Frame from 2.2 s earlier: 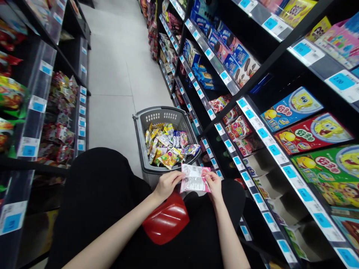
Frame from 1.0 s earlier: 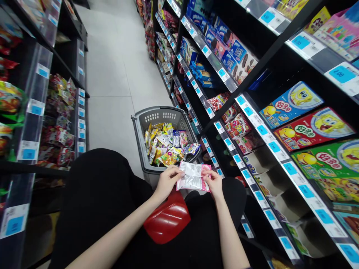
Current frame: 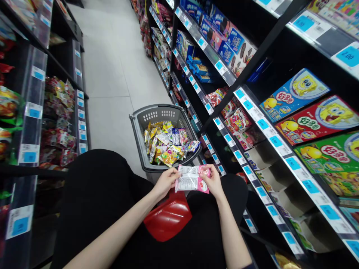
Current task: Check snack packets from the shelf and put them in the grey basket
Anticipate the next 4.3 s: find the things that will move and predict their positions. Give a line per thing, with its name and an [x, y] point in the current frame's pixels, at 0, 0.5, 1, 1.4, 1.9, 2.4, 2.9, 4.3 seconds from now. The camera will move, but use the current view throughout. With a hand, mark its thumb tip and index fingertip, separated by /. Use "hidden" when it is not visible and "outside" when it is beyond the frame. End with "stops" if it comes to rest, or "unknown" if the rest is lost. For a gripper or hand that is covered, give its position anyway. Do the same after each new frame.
pink QQ gummy packet: [192, 179] [186, 176] [186, 176] [186, 176] [203, 219] [227, 238] [260, 225] [265, 244]
left hand: [183, 174]/[178, 176] [179, 170]/[180, 169] [179, 171]/[181, 167] [180, 172]/[181, 167] [191, 207]/[190, 193] [208, 219]/[208, 218] [249, 227]/[239, 233] [236, 227]/[228, 241]
right hand: [201, 174]/[204, 170] [198, 181]/[196, 173] [199, 186]/[195, 172] [199, 175]/[195, 173] [227, 219]/[222, 226] unknown

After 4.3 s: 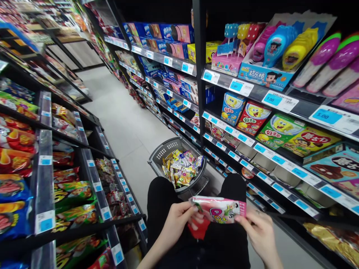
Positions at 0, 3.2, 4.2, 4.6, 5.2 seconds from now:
pink QQ gummy packet: [219, 210] hidden [171, 172] stops
pink QQ gummy packet: hidden [216, 153] [196, 204] [192, 205] [194, 218]
left hand: [199, 207]/[203, 215] [214, 151]/[213, 153] [175, 208]/[190, 195] [173, 217]/[169, 185] [175, 226]/[177, 212]
right hand: [237, 214]/[238, 223] [240, 189]/[244, 184] [213, 195]/[217, 197] [209, 213]/[212, 195] [212, 212]/[210, 210]

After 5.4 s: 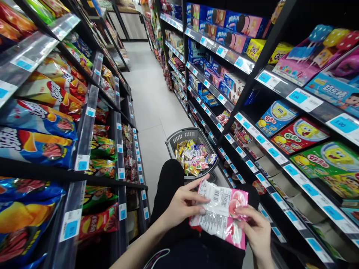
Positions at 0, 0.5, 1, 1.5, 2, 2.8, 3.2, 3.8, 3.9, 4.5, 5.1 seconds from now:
pink QQ gummy packet: [220, 212] [224, 216] [229, 216] [227, 216] [225, 211] [232, 220] [233, 228] [233, 226] [234, 226] [236, 223] [220, 227]
left hand: [205, 213]/[208, 202] [210, 219]/[217, 211] [216, 208]/[216, 215] [215, 204]/[217, 198] [214, 199]/[211, 206] [223, 217]/[219, 219] [222, 233]/[223, 229] [219, 223]/[221, 215] [220, 223]/[222, 216] [223, 229]/[225, 219] [211, 204]/[215, 207]
right hand: [235, 220]/[235, 213] [241, 213]/[239, 217] [247, 214]/[245, 218] [247, 220]/[244, 222] [238, 214]/[245, 212] [245, 211]/[244, 204] [245, 209]/[241, 204] [251, 216]/[245, 215] [251, 214]/[246, 216] [253, 206]/[249, 209] [237, 233]/[228, 234]

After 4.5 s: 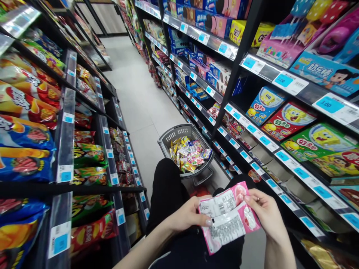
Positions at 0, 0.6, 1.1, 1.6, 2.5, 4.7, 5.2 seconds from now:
pink QQ gummy packet: [228, 217] [211, 224] [220, 193] [218, 197] [209, 197] [198, 153] [198, 153]
pink QQ gummy packet: hidden hidden hidden hidden hidden [246, 139] [243, 164]
left hand: [213, 226]/[217, 215] [204, 200]/[209, 202] [205, 198]/[207, 193] [204, 200]/[202, 202] [198, 194]/[200, 198] unknown
right hand: [245, 198]/[242, 201] [225, 230]/[217, 232] [242, 189]/[236, 186] [236, 196]/[233, 200] [220, 194]/[218, 198] [265, 143]/[254, 139] unknown

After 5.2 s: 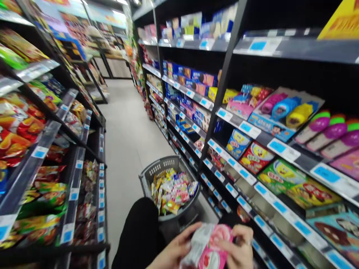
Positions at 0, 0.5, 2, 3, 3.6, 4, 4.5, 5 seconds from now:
pink QQ gummy packet: [226, 201] [219, 266] [216, 266] outside outside [213, 266] [210, 260] [210, 259]

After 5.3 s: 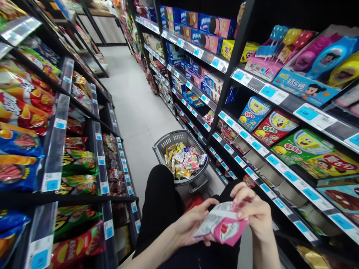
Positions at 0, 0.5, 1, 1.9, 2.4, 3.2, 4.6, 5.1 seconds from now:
pink QQ gummy packet: [222, 223] [221, 202] [222, 215] [213, 197] [191, 180] [190, 159] stops
pink QQ gummy packet: hidden hidden hidden hidden hidden hidden [245, 141] [229, 167]
left hand: [209, 211]/[218, 203] [208, 203]/[207, 196] [214, 227]/[206, 238] [202, 199]/[203, 200] [188, 181]/[186, 177] [168, 192]/[166, 181] unknown
right hand: [245, 222]/[238, 216] [236, 196]/[232, 193] [232, 187]/[231, 192] [224, 183]/[223, 188] [228, 200]/[235, 194] [242, 151]/[244, 148] [243, 145]/[242, 148] unknown

